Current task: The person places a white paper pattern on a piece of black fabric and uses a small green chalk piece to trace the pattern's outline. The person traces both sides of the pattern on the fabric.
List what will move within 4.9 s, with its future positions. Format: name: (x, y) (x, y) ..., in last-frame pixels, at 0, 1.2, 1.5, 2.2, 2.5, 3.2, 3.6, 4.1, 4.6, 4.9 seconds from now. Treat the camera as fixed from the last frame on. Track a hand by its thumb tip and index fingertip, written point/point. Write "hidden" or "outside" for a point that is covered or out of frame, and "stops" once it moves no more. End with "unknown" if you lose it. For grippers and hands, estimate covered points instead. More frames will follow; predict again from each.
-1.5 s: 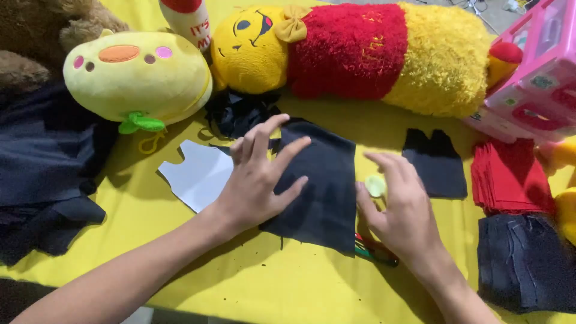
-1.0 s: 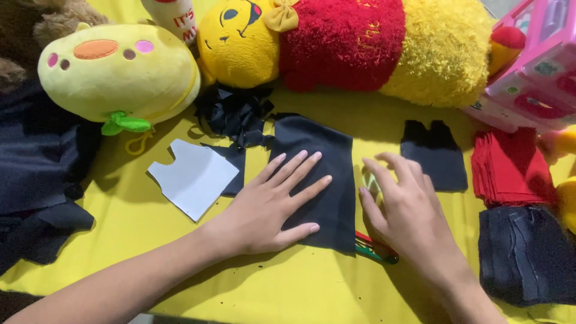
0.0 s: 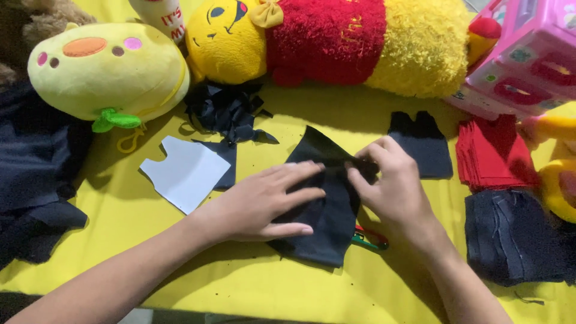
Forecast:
black rectangular fabric piece: (322, 196) (345, 158) (328, 168) (358, 186) (371, 193) (347, 192) (338, 191) (337, 194) (324, 193) (323, 193)
round green chalk: hidden hidden hidden hidden hidden hidden (413, 233) (426, 228) hidden hidden
red and green thread snips: (365, 238) (365, 238) (365, 238) (365, 238) (365, 238) (365, 238) (365, 238) (365, 238) (365, 238) (326, 256)
left hand: (312, 231)/(323, 193) (319, 220)/(310, 198) (302, 188)/(288, 143) (320, 186)/(350, 157) (332, 181)/(322, 145) (338, 161)/(355, 175) (276, 187)/(278, 123) (295, 222)/(316, 186) (278, 200)/(274, 164) (277, 191)/(273, 175)
right hand: (351, 164)/(357, 160) (376, 156)/(367, 158) (355, 174)/(343, 169) (376, 220)/(374, 197) (391, 225)/(391, 193) (373, 199)/(361, 179) (407, 212)/(400, 192) (395, 213)/(400, 186) (402, 205)/(413, 181) (325, 271)/(343, 262)

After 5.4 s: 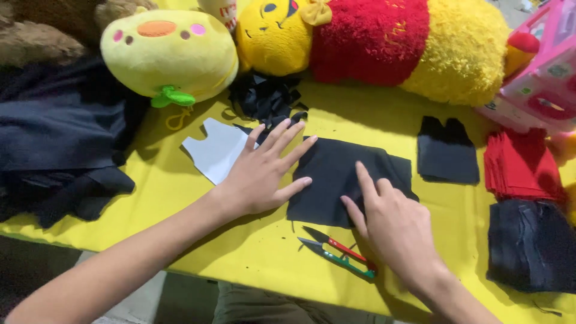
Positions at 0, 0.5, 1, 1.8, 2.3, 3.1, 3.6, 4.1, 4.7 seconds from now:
white paper pattern: (217, 150) (217, 150) (217, 150) (209, 154) (209, 152) (212, 145) (330, 170) (327, 186) (325, 187)
round green chalk: hidden hidden hidden hidden hidden hidden (370, 192) (385, 165) (380, 162)
left hand: (310, 180)/(315, 137) (319, 199)/(337, 161) (317, 200)/(334, 159) (216, 177)/(215, 149) (214, 177)/(205, 145) (216, 168)/(210, 147) (299, 207)/(312, 183) (315, 210)/(323, 182) (311, 205)/(319, 179)
right hand: (342, 201)/(361, 162) (396, 195)/(401, 168) (397, 181)/(414, 153) (245, 170)/(240, 168) (234, 156)/(236, 150) (211, 131)/(234, 127) (345, 181)/(353, 158) (371, 163)/(374, 145) (377, 163)/(373, 150)

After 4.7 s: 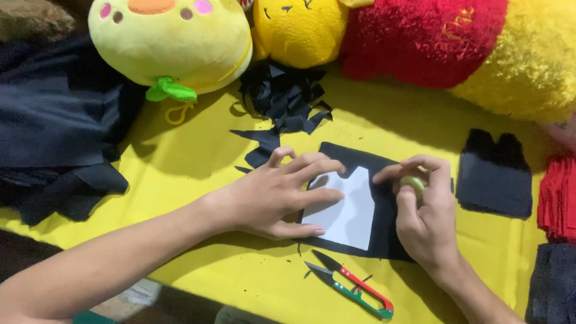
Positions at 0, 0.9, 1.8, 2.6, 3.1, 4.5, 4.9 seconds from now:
round green chalk: (412, 186) (395, 174) (394, 181) (382, 226) (373, 246) (377, 236) (404, 203)
left hand: (323, 232)/(335, 199) (324, 235)/(344, 226) (328, 238)/(348, 230) (330, 239)/(351, 228) stops
right hand: (409, 186)/(405, 171) (393, 174)/(386, 150) (387, 182)/(383, 166) (377, 223)/(380, 228) (365, 243)/(372, 245) (376, 219)/(381, 239) (425, 188)/(401, 209)

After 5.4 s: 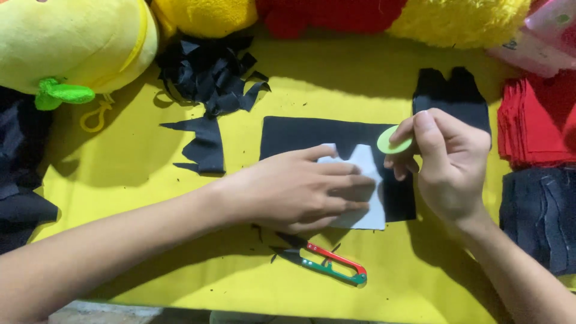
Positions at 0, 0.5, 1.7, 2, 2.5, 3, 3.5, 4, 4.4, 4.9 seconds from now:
white paper pattern: (351, 187) (377, 176) (378, 177) (378, 173) (322, 157) (313, 156) (310, 154) (308, 154) (312, 155) (342, 181)
round green chalk: (393, 140) (418, 144) (429, 158) (427, 158) (407, 162) (378, 142) (355, 168) (352, 168) (389, 133) (362, 159)
left hand: (340, 222)/(356, 205) (362, 183)/(394, 183) (365, 196)/(391, 182) (373, 189)/(388, 173) (304, 170)/(321, 145) (297, 165)/(317, 145) (296, 163)/(314, 142) (296, 164)/(311, 142) (300, 169)/(314, 142) (325, 189)/(334, 171)
right hand: (421, 113)/(395, 143) (456, 127)/(419, 148) (473, 134)/(428, 165) (472, 131)/(425, 163) (441, 136)/(406, 168) (378, 146)/(375, 146) (359, 177)/(357, 181) (355, 179)/(353, 183) (395, 134)/(390, 133) (360, 185)/(360, 171)

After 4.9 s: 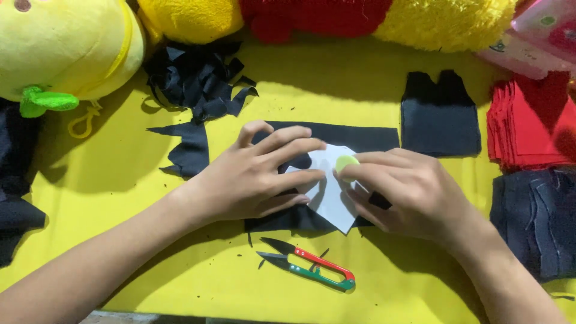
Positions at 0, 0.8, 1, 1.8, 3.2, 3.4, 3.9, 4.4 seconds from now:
white paper pattern: (328, 186) (343, 183) (337, 185) (281, 179) (284, 183) stops
round green chalk: (347, 165) (349, 164) (351, 159) (356, 147) (324, 216) (322, 216) (316, 215) (327, 165)
left hand: (311, 195)/(320, 176) (298, 208)/(321, 166) (304, 222)/(314, 186) (258, 204)/(275, 189) (270, 224)/(300, 201) (271, 225)/(304, 207) stops
right hand: (345, 191)/(344, 177) (342, 190)/(344, 179) (342, 190)/(343, 172) (348, 169)/(349, 156) (322, 233)/(325, 230) (321, 230)/(326, 230) (314, 226)/(319, 226) (330, 166)/(330, 172)

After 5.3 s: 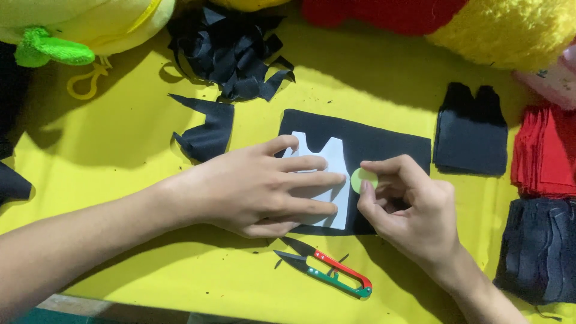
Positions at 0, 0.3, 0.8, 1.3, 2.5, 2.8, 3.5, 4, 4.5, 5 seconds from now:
round green chalk: (364, 180) (362, 180) (361, 188) (357, 214) (361, 173) (357, 173) (346, 134) (365, 149) (358, 135) (356, 132)
right hand: (361, 186)/(366, 173) (359, 181)/(365, 173) (357, 189)/(365, 182) (350, 218)/(358, 211) (362, 179)/(368, 168) (358, 182)/(363, 170) (352, 128)/(362, 135) (365, 148)/(374, 145) (362, 132)/(370, 131) (357, 134)/(365, 123)

